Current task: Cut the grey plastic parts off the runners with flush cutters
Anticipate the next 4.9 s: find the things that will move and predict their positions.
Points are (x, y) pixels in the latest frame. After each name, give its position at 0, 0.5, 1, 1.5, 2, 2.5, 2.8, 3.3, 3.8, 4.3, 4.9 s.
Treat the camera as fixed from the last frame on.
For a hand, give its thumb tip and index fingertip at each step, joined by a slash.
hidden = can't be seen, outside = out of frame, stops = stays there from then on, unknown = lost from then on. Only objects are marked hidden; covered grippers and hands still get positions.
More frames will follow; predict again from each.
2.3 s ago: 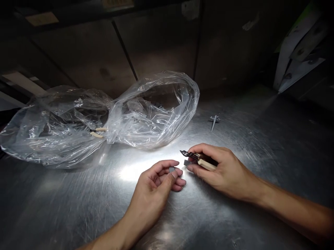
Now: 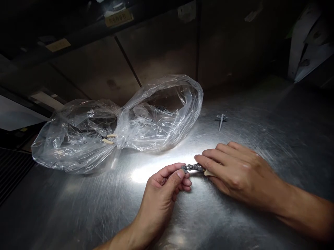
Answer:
small grey plastic part: (185, 169) (184, 169) (185, 169) (184, 170) (185, 170) (183, 169) (183, 170) (183, 170) (191, 180) (192, 180) (193, 182)
left hand: (184, 170)/(187, 165) (184, 171)/(187, 166) (183, 171)/(186, 166) (184, 170)/(187, 166) (184, 170)/(186, 167) (183, 168)/(184, 166) (183, 168)/(184, 166) (183, 170)/(185, 167) (196, 179)/(193, 176) (192, 178)/(192, 180) (192, 178)/(194, 184)
right hand: (206, 164)/(197, 161) (206, 167)/(196, 163) (207, 166)/(197, 162) (209, 164)/(199, 161) (208, 166)/(198, 164) (209, 165)/(200, 161) (208, 165)/(199, 161) (206, 167)/(198, 165) (196, 176)/(193, 176) (194, 177)/(192, 172) (192, 181)/(191, 173)

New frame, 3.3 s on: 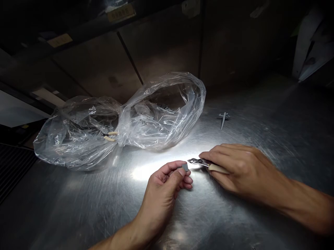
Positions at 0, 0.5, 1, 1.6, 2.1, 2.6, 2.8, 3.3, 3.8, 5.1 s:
flush cutters with cream handles: (205, 164) (206, 162) (207, 161) (209, 162) (207, 162) (208, 163) (208, 163) (208, 164) (208, 163) (213, 154)
small grey plastic part: (185, 167) (194, 177) (195, 178) (195, 180) (194, 179) (196, 181) (196, 181) (196, 181) (196, 179) (181, 168)
left hand: (186, 167)/(187, 165) (198, 176)/(195, 173) (194, 175)/(194, 178) (194, 175)/(196, 182) (196, 176)/(195, 183) unknown
right hand: (208, 165)/(200, 163) (198, 173)/(195, 174) (196, 175)/(194, 170) (195, 178)/(194, 170) (196, 177)/(194, 171) (196, 179)/(195, 174) (196, 176)/(195, 175) (197, 178)/(196, 176) (196, 174)/(194, 173) (199, 162)/(195, 153)

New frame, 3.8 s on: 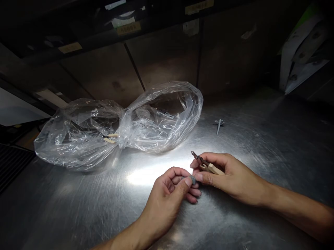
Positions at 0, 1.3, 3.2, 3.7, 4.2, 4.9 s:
flush cutters with cream handles: (205, 165) (209, 157) hidden hidden hidden (213, 145)
small grey plastic part: (193, 180) (180, 169) hidden hidden hidden hidden
left hand: (194, 177)/(194, 179) (173, 162)/(185, 162) unknown
right hand: (194, 175)/(192, 174) (196, 164)/(192, 155) outside/(321, 64) unknown

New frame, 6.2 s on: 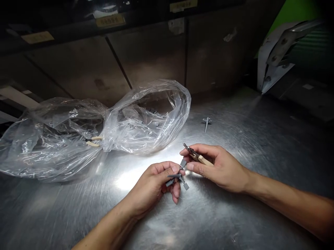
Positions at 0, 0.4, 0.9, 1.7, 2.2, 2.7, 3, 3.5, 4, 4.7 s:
flush cutters with cream handles: (196, 156) (196, 157) (198, 159) (199, 158) (199, 156) (199, 156) (199, 154) (197, 153) (198, 151) (194, 165)
grey plastic runner with parts: (179, 176) (179, 177) (185, 180) (186, 183) (188, 184) (188, 185) (188, 185) (187, 181) (187, 180) (170, 165)
left hand: (181, 167)/(184, 178) (182, 168)/(184, 180) (185, 169)/(185, 181) (188, 171)/(187, 184) (190, 172)/(189, 184) (192, 172)/(189, 184) (192, 173)/(189, 184) (189, 173)/(189, 177) (189, 173)/(188, 172) (170, 160)/(170, 156)
right hand: (186, 166)/(180, 158) (185, 167)/(180, 160) (186, 167)/(182, 159) (186, 166)/(185, 163) (187, 163)/(185, 162) (186, 164)/(186, 162) (187, 163)/(185, 160) (188, 163)/(185, 159) (187, 160)/(185, 156) (192, 173)/(180, 168)

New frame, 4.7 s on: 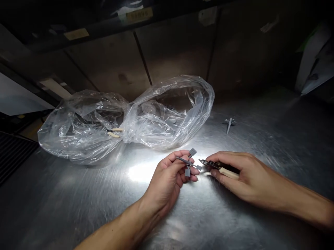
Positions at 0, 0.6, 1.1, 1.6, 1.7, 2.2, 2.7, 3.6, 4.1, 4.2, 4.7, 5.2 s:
flush cutters with cream handles: (216, 166) (215, 168) (219, 174) (228, 157) (232, 162) (218, 172) stops
grey plastic runner with parts: (188, 163) (194, 167) (202, 180) (204, 158) (200, 150) (203, 156) (205, 157) (206, 158) (205, 159) stops
left hand: (191, 158)/(190, 154) (196, 164)/(198, 158) (205, 174)/(213, 161) (199, 160)/(193, 160) (196, 157)/(189, 159) (199, 163)/(194, 163) (202, 166)/(196, 165) (203, 167)/(197, 164) (204, 167)/(197, 164) (203, 167)/(197, 165) (203, 168)/(197, 166) (204, 167)/(196, 161)
right hand: (213, 174)/(200, 168) (211, 173)/(201, 168) (220, 181)/(202, 175) (228, 167)/(213, 164) (228, 171)/(214, 170) (222, 175)/(210, 176) (219, 174)/(205, 169) (220, 173)/(207, 172) (219, 173)/(209, 173) stops

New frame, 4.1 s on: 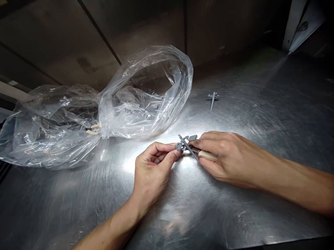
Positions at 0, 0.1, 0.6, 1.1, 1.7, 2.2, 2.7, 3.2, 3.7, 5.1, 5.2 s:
flush cutters with cream handles: (198, 152) (198, 152) (198, 153) (198, 152) (204, 131) (201, 133) (209, 125) (208, 134) (195, 152) stops
grey plastic runner with parts: (184, 142) (183, 142) (183, 143) (182, 142) (189, 139) (187, 139) (181, 143) (172, 135) (172, 136) (182, 146) (182, 145)
left hand: (183, 150)/(177, 148) (183, 150)/(177, 149) (183, 151)/(176, 150) (183, 150)/(175, 145) (179, 148)/(180, 142) (177, 147)/(177, 140) (175, 150)/(178, 145) (173, 146)/(173, 141) (176, 147)/(172, 142) (181, 152)/(176, 147) (181, 152)/(176, 147)
right hand: (200, 153)/(191, 154) (200, 154)/(191, 154) (200, 153)/(195, 155) (200, 152)/(193, 154) (204, 137)/(194, 136) (198, 137)/(191, 134) (193, 136)/(193, 139) (200, 138)/(190, 132) (195, 155)/(183, 153) (197, 153)/(187, 153) (197, 153)/(188, 153)

